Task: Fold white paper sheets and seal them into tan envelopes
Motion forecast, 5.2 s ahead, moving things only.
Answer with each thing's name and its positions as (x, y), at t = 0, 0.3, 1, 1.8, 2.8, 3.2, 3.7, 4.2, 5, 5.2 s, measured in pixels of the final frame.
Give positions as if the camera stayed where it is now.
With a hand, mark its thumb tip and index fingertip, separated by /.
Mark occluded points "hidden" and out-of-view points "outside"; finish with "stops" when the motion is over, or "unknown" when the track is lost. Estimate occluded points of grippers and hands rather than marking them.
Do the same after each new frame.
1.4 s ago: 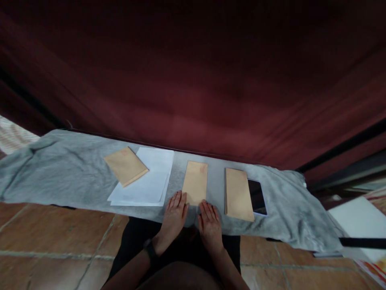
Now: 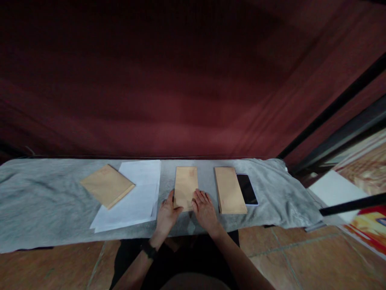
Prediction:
tan envelope: (186, 188) (187, 188) (197, 188) (194, 187) stops
right hand: (194, 203)/(193, 194) (193, 217)/(192, 204) (198, 208)/(195, 213) (202, 217)/(197, 206) (204, 218)/(198, 207) (206, 219)/(199, 210) (204, 214)/(199, 204) (198, 191)/(198, 181) (208, 207)/(207, 198) (209, 199)/(204, 197)

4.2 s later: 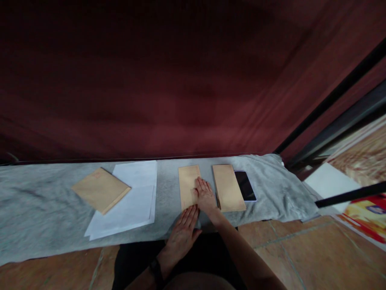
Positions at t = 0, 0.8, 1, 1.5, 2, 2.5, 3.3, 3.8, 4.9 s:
tan envelope: (191, 188) (192, 187) (192, 187) (185, 173) (188, 188) (188, 187) (188, 186) (189, 186) (232, 185)
left hand: (198, 229)/(199, 212) (188, 214)/(196, 205) (192, 210)/(196, 202) (180, 190)/(180, 191) (190, 213)/(191, 217) (202, 192)/(202, 182) (196, 205)/(202, 194) (185, 206)/(181, 194) (227, 201)/(222, 193)
right hand: (196, 191)/(196, 181) (207, 206)/(205, 197) (207, 199)/(203, 197) (202, 197)/(198, 191) (199, 217)/(193, 206) (197, 220)/(194, 208) (203, 220)/(195, 209) (199, 217)/(193, 206) (234, 202)/(225, 210)

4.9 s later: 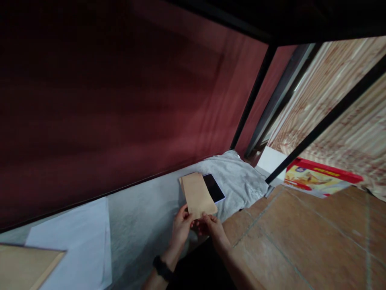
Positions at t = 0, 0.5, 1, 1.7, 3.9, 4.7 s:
white paper sheet: (71, 251) (71, 251) (71, 251) (71, 251) (92, 251) (142, 229)
left hand: (197, 213)/(192, 206) (196, 214)/(191, 208) (196, 218)/(191, 206) (197, 227)/(192, 210) outside/(94, 283) outside/(133, 272)
right hand: (203, 212)/(198, 223) (211, 208)/(209, 220) (216, 210)/(216, 213) (217, 217)/(214, 210) (141, 232)/(142, 232) (173, 226)/(172, 212)

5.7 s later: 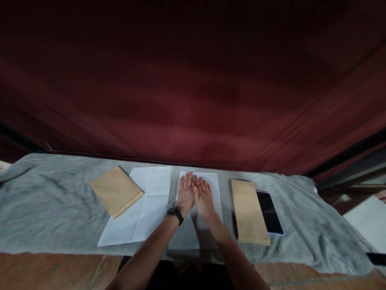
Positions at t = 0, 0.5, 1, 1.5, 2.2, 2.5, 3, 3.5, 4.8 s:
left hand: (193, 188)/(194, 177) (191, 181)/(186, 172) (190, 186)/(186, 176) (194, 215)/(197, 198) (187, 230)/(185, 212) (193, 244)/(198, 225) (187, 250)/(182, 228) (195, 248)/(199, 227) (195, 188)/(194, 179)
right hand: (197, 190)/(196, 181) (204, 181)/(208, 173) (209, 181)/(215, 174) (192, 197)/(193, 188) (207, 226)/(211, 210) (196, 234)/(196, 218) (205, 240)/(213, 221) (203, 246)/(205, 227) (199, 185)/(199, 177)

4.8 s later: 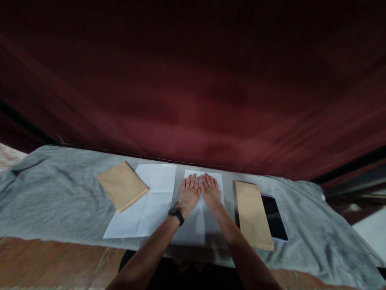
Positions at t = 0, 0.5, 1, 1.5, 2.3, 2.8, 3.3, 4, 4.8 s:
white paper sheet: (201, 205) (201, 206) (201, 207) (203, 208) (203, 207) (203, 214) (204, 203) (202, 204) (201, 202)
left hand: (199, 188)/(199, 178) (195, 186)/(190, 175) (198, 195)/(196, 183) (193, 247)/(195, 227) (179, 245)/(192, 235) (184, 240)/(188, 238) (180, 212)/(180, 196) (180, 212)/(180, 194) (196, 200)/(194, 188)
right hand: (204, 185)/(203, 177) (210, 182)/(216, 174) (208, 218)/(211, 204) (213, 224)/(216, 209) (218, 249)/(214, 231) (229, 239)/(226, 225) (225, 219)/(222, 213) (226, 217)/(226, 203) (208, 202)/(211, 191)

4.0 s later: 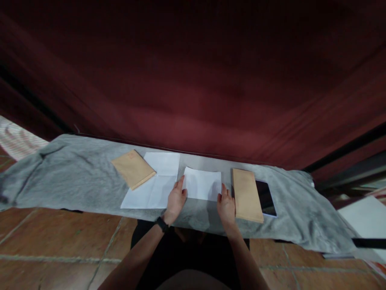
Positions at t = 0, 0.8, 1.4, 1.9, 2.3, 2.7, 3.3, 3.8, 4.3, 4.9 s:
left hand: (183, 191)/(183, 177) (197, 183)/(195, 172) (195, 182)/(195, 172) (200, 181)/(197, 172) (205, 181)/(203, 172) (197, 183)/(194, 173) (205, 203)/(207, 192) (207, 205)/(210, 193) (205, 205)/(209, 195) (199, 204)/(200, 191)
right hand: (222, 195)/(223, 185) (208, 184)/(210, 176) (200, 182)/(202, 174) (211, 183)/(216, 175) (212, 184)/(216, 175) (211, 184)/(216, 175) (202, 187)/(199, 179) (207, 179)/(207, 170) (205, 189)/(206, 178) (207, 201)/(212, 188)

